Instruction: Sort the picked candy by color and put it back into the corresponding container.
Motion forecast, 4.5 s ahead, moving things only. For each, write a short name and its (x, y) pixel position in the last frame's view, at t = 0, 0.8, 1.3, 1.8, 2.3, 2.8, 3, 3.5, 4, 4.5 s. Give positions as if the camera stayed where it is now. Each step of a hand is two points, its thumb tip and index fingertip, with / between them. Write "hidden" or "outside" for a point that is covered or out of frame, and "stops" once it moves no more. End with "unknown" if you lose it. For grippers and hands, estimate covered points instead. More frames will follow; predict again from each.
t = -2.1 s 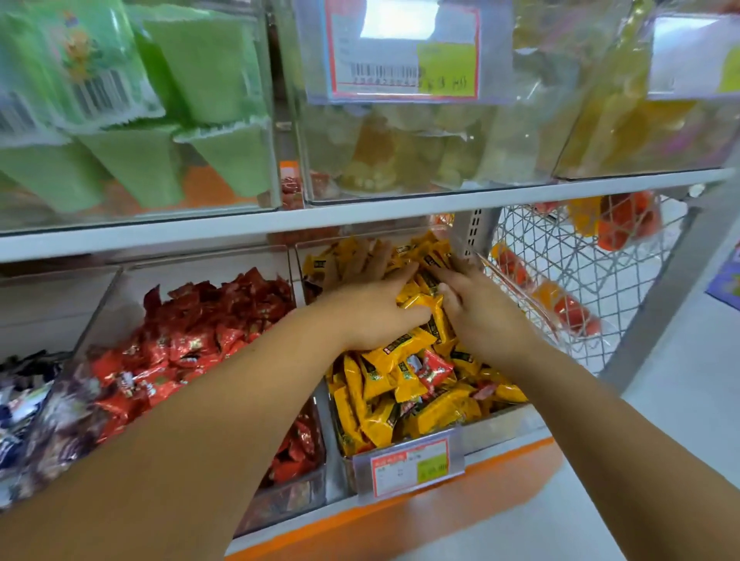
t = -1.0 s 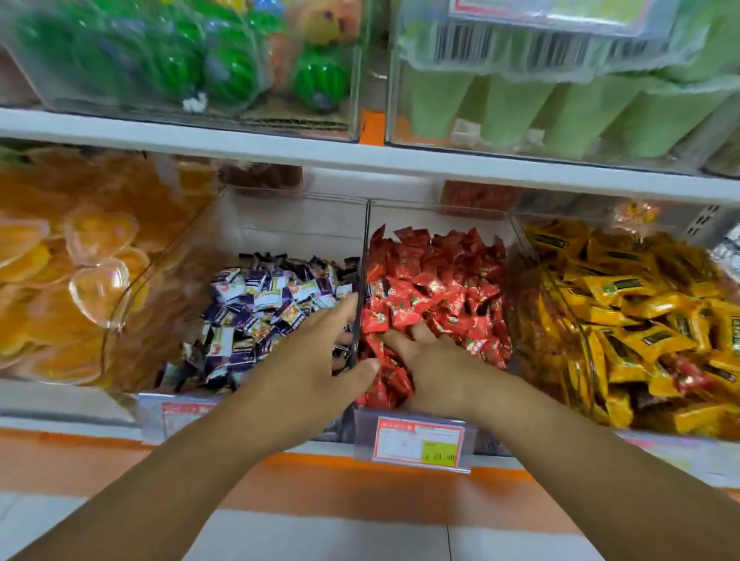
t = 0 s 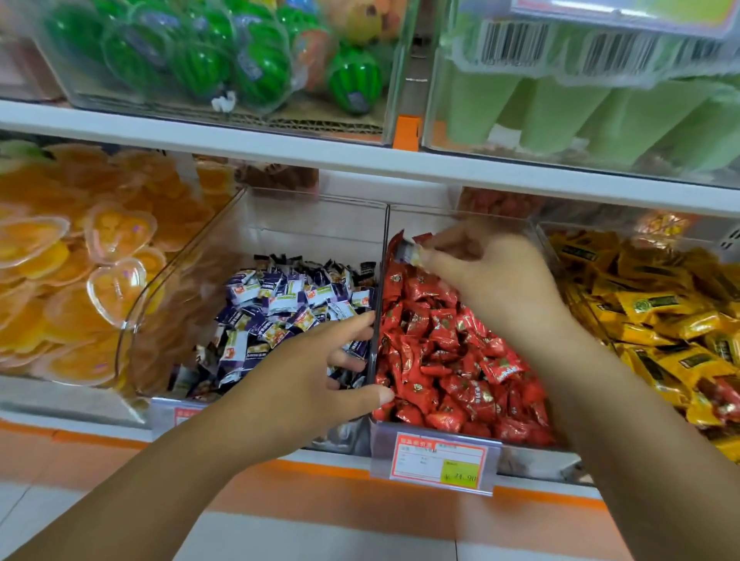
handful of red wrapped candies: hidden hidden hidden (398, 389) (420, 322) (405, 355) (399, 367) (386, 396) (448, 318) hidden
left hand: (393, 388)/(385, 304) (392, 392)/(384, 297) (394, 394)/(385, 298) (392, 395)/(389, 304) (394, 395)/(398, 299) (390, 393)/(385, 295) (396, 395)/(394, 299) (394, 398)/(400, 304) stops
right hand: (414, 253)/(418, 252) (457, 334)/(444, 309) (439, 344)/(424, 304) (398, 436)/(380, 365) (413, 351)/(398, 303) (455, 290)/(437, 260) (404, 412)/(385, 363) (393, 413)/(373, 360) (426, 343)/(423, 333) (445, 364)/(435, 357)

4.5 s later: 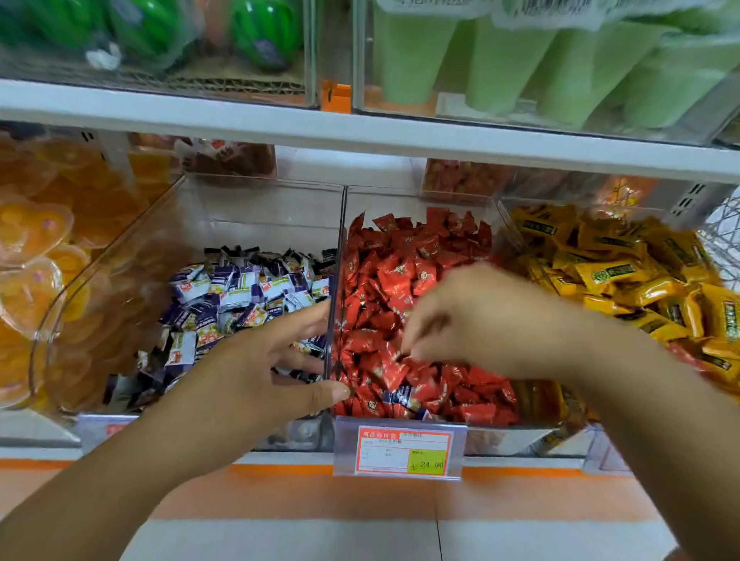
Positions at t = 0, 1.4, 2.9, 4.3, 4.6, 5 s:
purple and white wrapped candy: (402, 399) (433, 404) hidden hidden hidden hidden
left hand: (351, 394)/(355, 294) (349, 396)/(355, 287) (349, 389)/(341, 283) (353, 391)/(350, 291) (354, 390)/(353, 286) (353, 389)/(353, 284)
right hand: (406, 350)/(396, 343) (442, 413)/(425, 408) (379, 424)/(345, 368) (450, 399)/(414, 357) (440, 391)/(416, 361) (420, 298)/(417, 271)

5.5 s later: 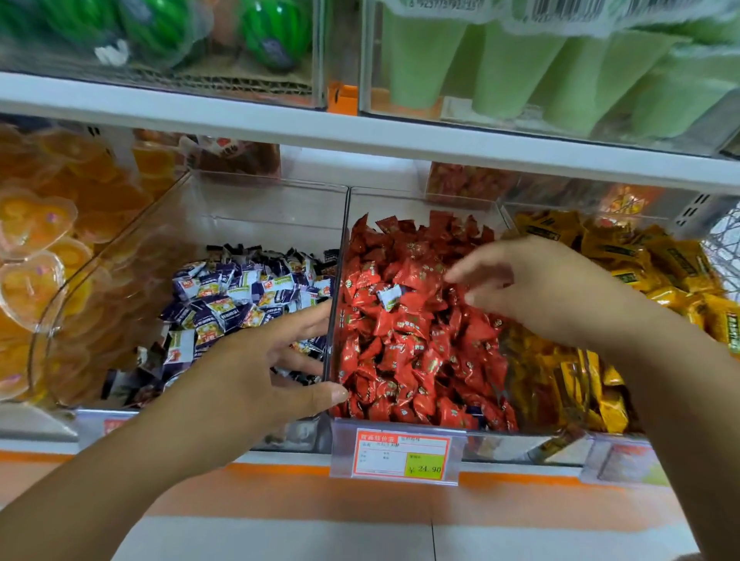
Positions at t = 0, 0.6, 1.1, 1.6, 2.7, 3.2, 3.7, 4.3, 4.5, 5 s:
purple and white wrapped candy: (391, 297) (391, 297) (391, 297) (391, 297) (391, 297) (391, 297) (391, 296) (394, 271) (378, 237) hidden
purple and white wrapped candy: hidden hidden (447, 360) (381, 365) (381, 365) (361, 379) (411, 297) (401, 305) (376, 275) hidden
purple and white wrapped candy: hidden hidden hidden hidden (465, 349) (400, 361) (434, 292) (434, 273) (418, 244) hidden
left hand: (352, 393)/(350, 289) (349, 396)/(356, 294) (351, 402)/(362, 299) (350, 395)/(358, 291) (351, 397)/(361, 297) (347, 394)/(354, 292) (349, 391)/(354, 290) (346, 388)/(340, 285) (347, 393)/(339, 285) (348, 389)/(331, 282)
right hand: (459, 295)/(435, 280) (471, 424)/(424, 390) (431, 330)/(430, 302) (459, 358)/(449, 360) (463, 359)/(441, 350) (385, 378)/(352, 347) (395, 300)/(402, 298) (391, 288)/(410, 281) (371, 252)/(395, 247) (281, 232)/(262, 183)

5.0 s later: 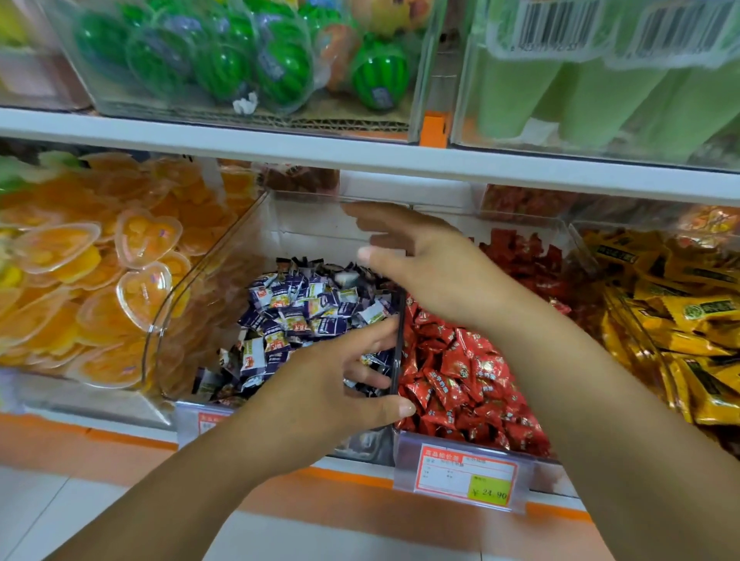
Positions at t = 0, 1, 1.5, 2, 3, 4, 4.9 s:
handful of red wrapped candies: hidden (488, 282) hidden hidden hidden hidden (418, 288)
left hand: (418, 403)/(405, 299) (426, 410)/(423, 311) (416, 412)/(429, 313) (417, 413)/(424, 316) (416, 407)/(419, 309) (417, 405)/(411, 303) (419, 403)/(411, 303)
right hand: (357, 250)/(341, 205) (478, 323)/(481, 271) (547, 345)/(545, 361) (511, 388)/(510, 341) (500, 301)/(507, 280) (499, 382)/(473, 340) (398, 318)/(407, 265)

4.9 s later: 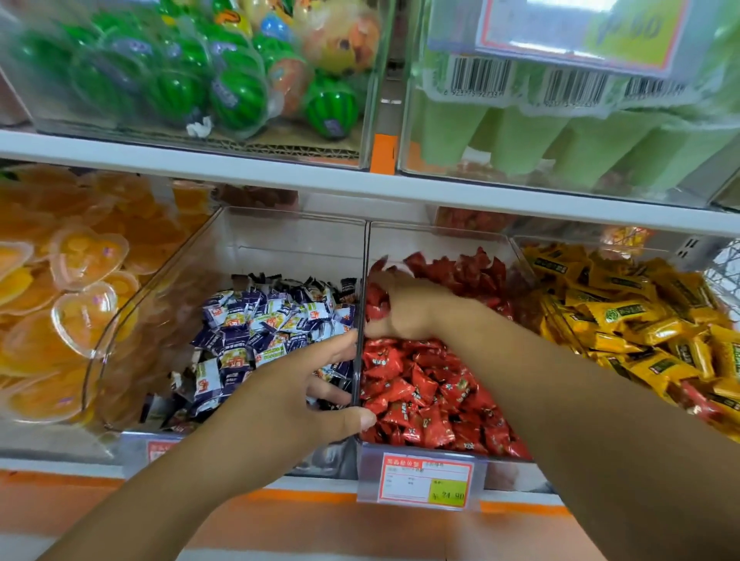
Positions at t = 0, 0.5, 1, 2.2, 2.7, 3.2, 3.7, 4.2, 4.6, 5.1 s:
purple and white wrapped candy: hidden hidden hidden hidden hidden hidden hidden (409, 314) (364, 251) hidden
yellow wrapped candy: hidden (379, 299) (386, 286) (277, 300) (314, 327) (306, 336) (310, 351) (319, 358) stops
yellow wrapped candy: hidden hidden hidden (418, 322) (346, 326) (320, 351) (327, 365) (332, 373) stops
left hand: (378, 413)/(368, 316) (378, 406)/(363, 309) (380, 406)/(364, 309) (301, 311)/(307, 314) (392, 331)/(356, 339) (358, 345)/(329, 342) (374, 370)/(339, 356) (380, 385)/(335, 362) (380, 381)/(352, 359) (381, 386)/(346, 366)
right hand: (358, 331)/(366, 279) (413, 382)/(403, 354) (387, 309)/(386, 285) (410, 317)/(412, 318) (373, 294)/(354, 295) (434, 353)/(421, 322) (409, 329)/(403, 316) (398, 326)/(395, 303) (372, 261)/(366, 225) (367, 355)/(364, 306)

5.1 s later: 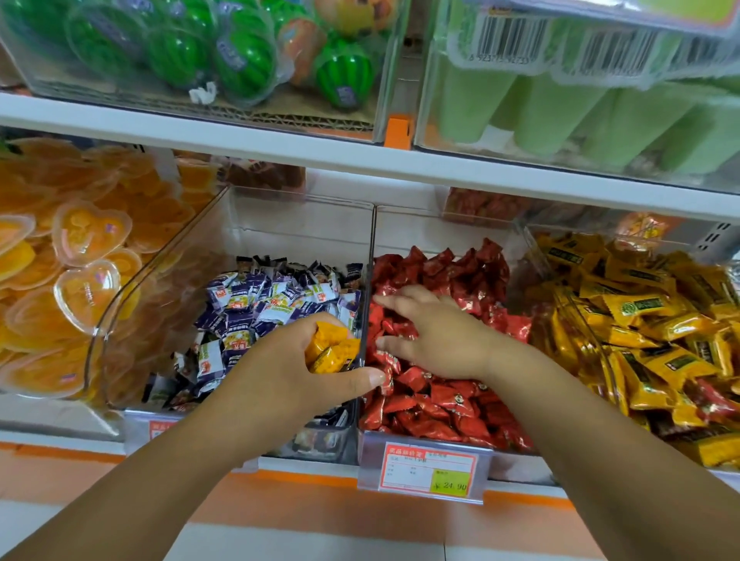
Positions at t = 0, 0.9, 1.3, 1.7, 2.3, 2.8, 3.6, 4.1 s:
handful of red wrapped candies: hidden (424, 291) hidden hidden hidden (468, 250) (442, 284) (427, 303)
left hand: (388, 374)/(352, 352) (385, 372)/(348, 349) (387, 369)/(357, 337) (390, 373)/(346, 355) (387, 370)/(343, 352) (386, 369)/(357, 345) (387, 373)/(355, 347) (384, 366)/(343, 347)
right hand: (373, 341)/(371, 292) (425, 312)/(412, 288) unknown

